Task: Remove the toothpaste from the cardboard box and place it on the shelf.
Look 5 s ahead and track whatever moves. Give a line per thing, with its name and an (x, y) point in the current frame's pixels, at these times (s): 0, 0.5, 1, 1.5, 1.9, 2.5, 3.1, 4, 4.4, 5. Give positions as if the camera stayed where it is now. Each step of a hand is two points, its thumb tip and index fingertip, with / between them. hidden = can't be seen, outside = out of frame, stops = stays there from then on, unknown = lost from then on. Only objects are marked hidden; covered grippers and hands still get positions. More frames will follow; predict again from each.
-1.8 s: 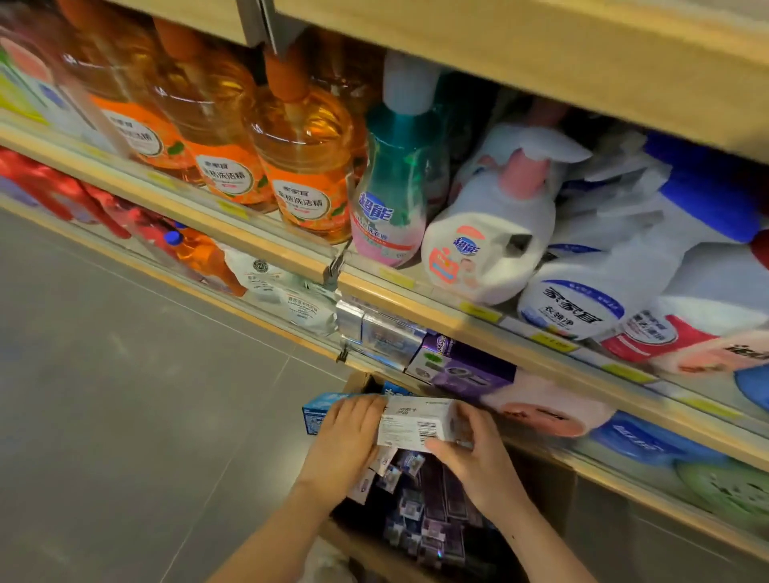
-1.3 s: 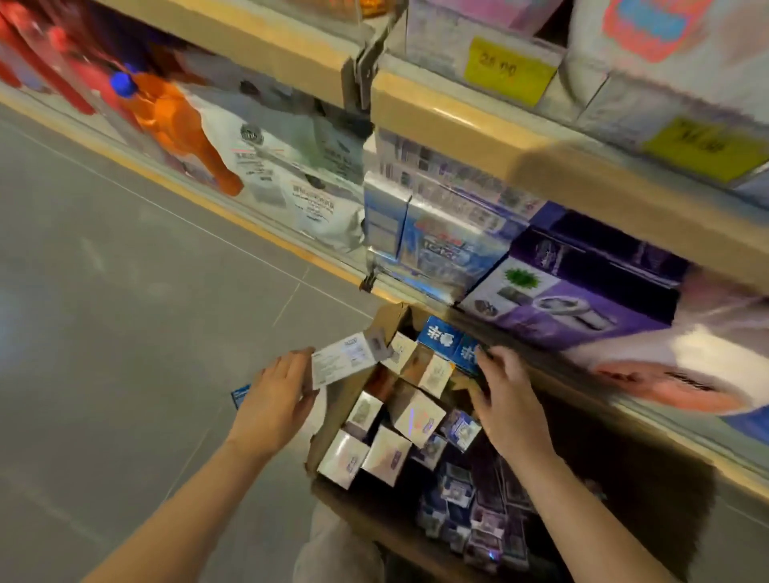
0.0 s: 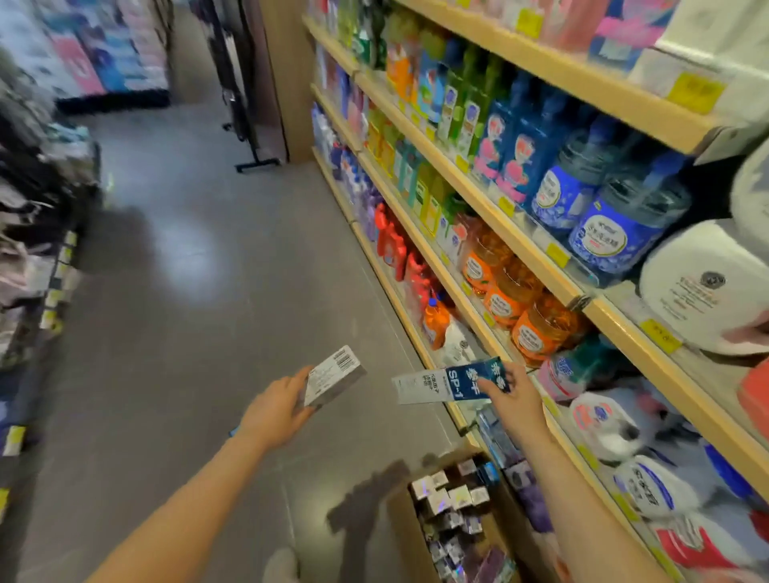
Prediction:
teal and white SP-1 toothpaste box: (306, 391) (2, 331) outside outside outside hidden hidden hidden hidden hidden
teal and white SP-1 toothpaste box: (451, 383) (172, 288) outside outside outside hidden hidden hidden hidden hidden
left hand: (319, 401)/(312, 362) (14, 336)/outside outside outside outside unknown
right hand: (480, 383)/(491, 370) (211, 272)/(228, 260) outside outside outside unknown

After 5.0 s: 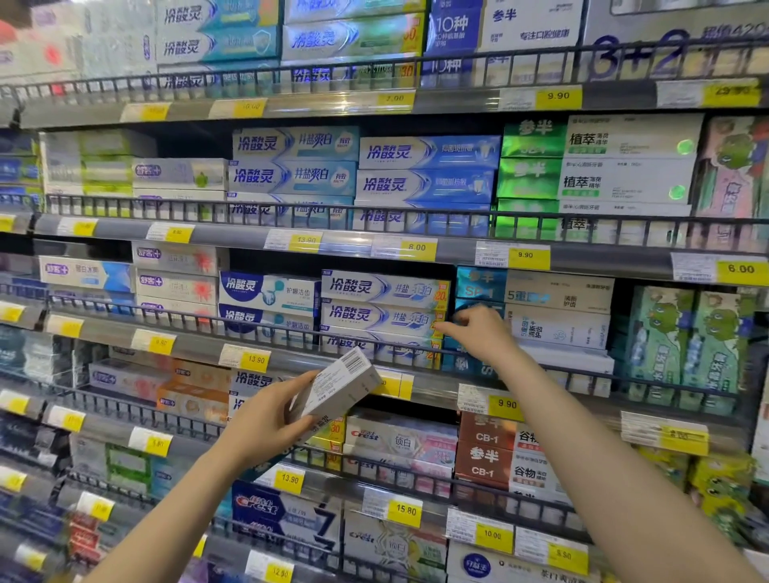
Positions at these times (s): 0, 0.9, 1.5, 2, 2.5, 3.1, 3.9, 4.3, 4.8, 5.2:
teal and white SP-1 toothpaste box: (324, 397) (325, 402) (458, 433) (501, 406) (678, 361) (607, 348) (532, 329) (532, 329) (537, 328) (551, 332)
left hand: (319, 418)/(328, 367) (324, 419)/(338, 367) (405, 425)/(413, 403) (448, 382)/(458, 367) (520, 374)/(523, 337) (499, 369)/(490, 346) (438, 372)/(432, 355) (438, 372)/(431, 354) (442, 369)/(431, 352) (338, 434)/(321, 422)
right hand: (432, 321)/(449, 331) (431, 328)/(451, 313) (516, 423)/(519, 396) (516, 440)/(500, 381) (683, 400)/(687, 338) (611, 382)/(612, 327) (526, 346)/(524, 301) (524, 349)/(527, 305) (520, 352)/(527, 306) (398, 417)/(388, 392)

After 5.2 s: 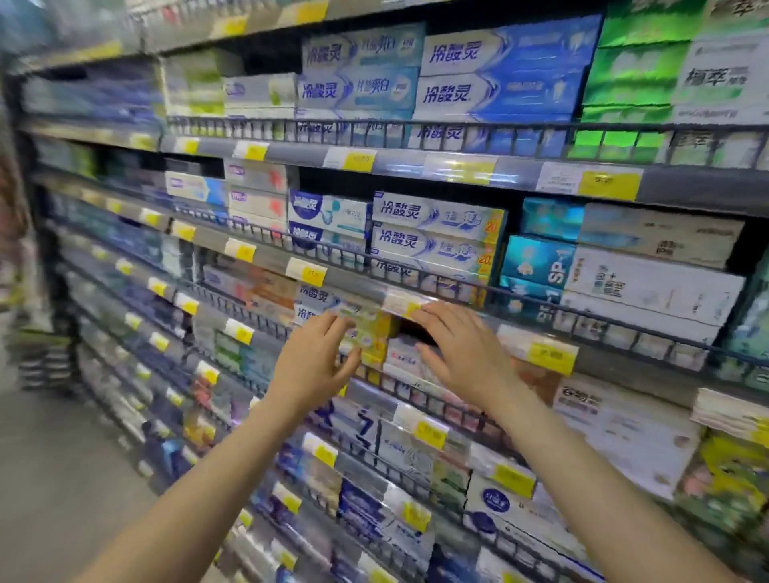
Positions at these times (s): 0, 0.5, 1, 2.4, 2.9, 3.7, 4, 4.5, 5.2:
left hand: (360, 347)/(350, 335) outside unknown
right hand: (418, 342)/(416, 319) (33, 508)/(34, 470) outside unknown

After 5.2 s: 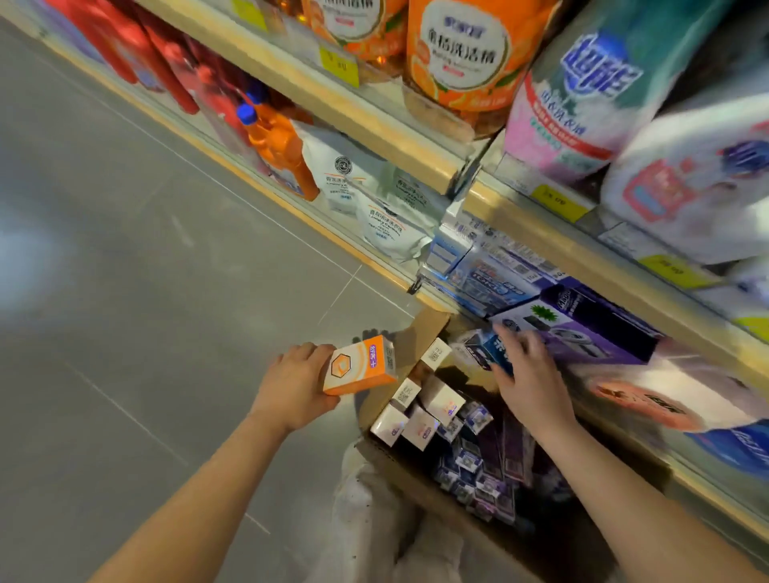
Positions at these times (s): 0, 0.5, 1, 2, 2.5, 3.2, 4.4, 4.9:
teal and white SP-1 toothpaste box: (483, 350) (432, 470) hidden hidden hidden hidden hidden hidden
orange and white toothpaste box: (346, 369) outside hidden hidden hidden hidden hidden hidden
left hand: (338, 394)/(337, 350) outside unknown
right hand: (492, 364)/(497, 320) outside/(525, 408) unknown

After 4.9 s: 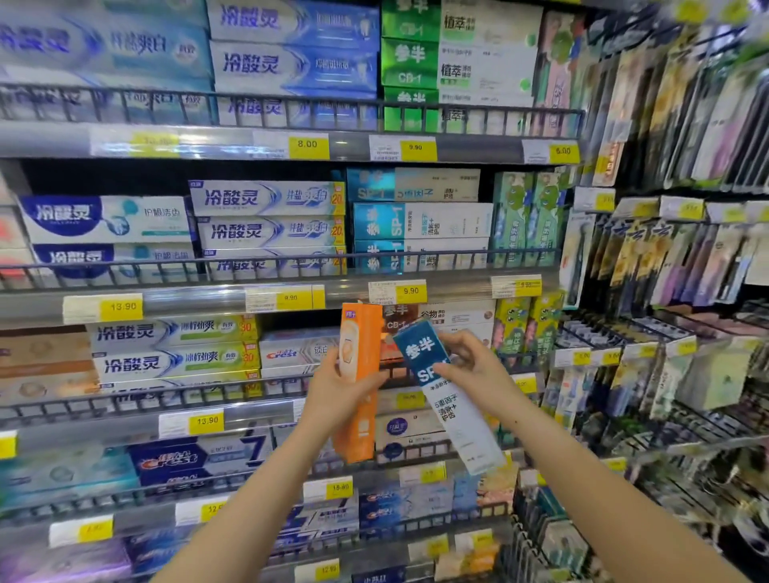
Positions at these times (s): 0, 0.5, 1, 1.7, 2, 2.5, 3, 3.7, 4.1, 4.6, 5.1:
teal and white SP-1 toothpaste box: (447, 397) (462, 223) (444, 177) (453, 249) (466, 243) (454, 195) (435, 189) (435, 184) (444, 182) stops
orange and white toothpaste box: (357, 382) (314, 286) (323, 278) (411, 289) (409, 273) (322, 269) (310, 274) (319, 271) (340, 278) (300, 373) (160, 508)
left hand: (387, 372)/(360, 354) (331, 316)/(301, 292) (342, 307)/(312, 278) (418, 332)/(413, 275) (417, 321)/(411, 260) (336, 302)/(316, 255) (318, 299)/(295, 262) (327, 298)/(307, 259) (345, 308)/(326, 264) (320, 399)/(299, 347) outside/(54, 578)
right hand: (433, 365)/(433, 340) (419, 226)/(407, 193) (408, 197)/(383, 164) (420, 264)/(398, 231) (433, 278)/(432, 230) (444, 219)/(422, 184) (430, 214)/(406, 181) (429, 208)/(413, 185) (446, 217)/(442, 198) (335, 350)/(330, 327) (219, 457)/(212, 432)

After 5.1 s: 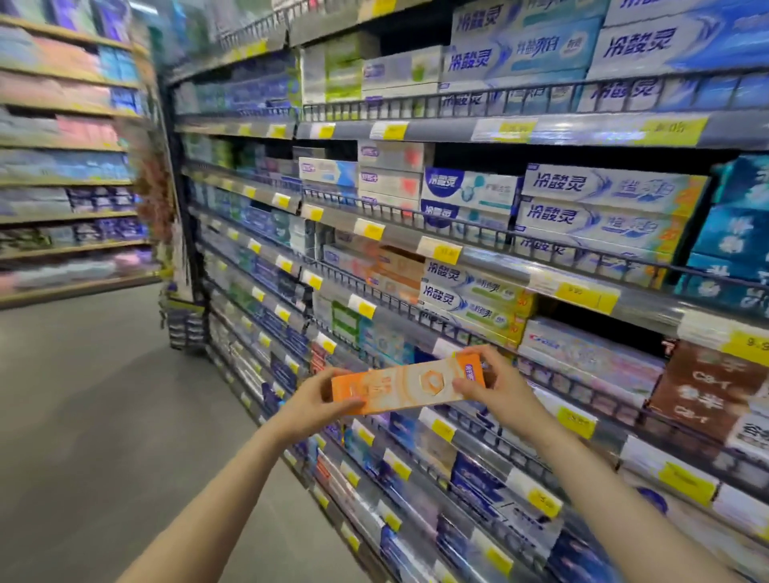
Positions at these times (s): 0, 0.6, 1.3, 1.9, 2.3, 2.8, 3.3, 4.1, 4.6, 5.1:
orange and white toothpaste box: (408, 383) (251, 357) (258, 295) (303, 289) (321, 286) (370, 268) (382, 286) (382, 288) (365, 280) (365, 280)
left hand: (369, 397)/(357, 380) (199, 390)/(201, 334) (220, 280)/(225, 303) (271, 284)/(278, 277) (304, 280)/(312, 272) (334, 292)/(347, 272) (348, 289)/(359, 264) (349, 291)/(360, 263) (334, 288)/(349, 277) (285, 433)/(315, 434)
right hand: (452, 379)/(455, 359) (276, 354)/(282, 346) (279, 289)/(282, 287) (318, 287)/(332, 280) (314, 281)/(320, 271) (364, 267)/(363, 257) (375, 282)/(379, 275) (378, 282)/(381, 273) (356, 306)/(371, 295) (248, 521)/(273, 534)

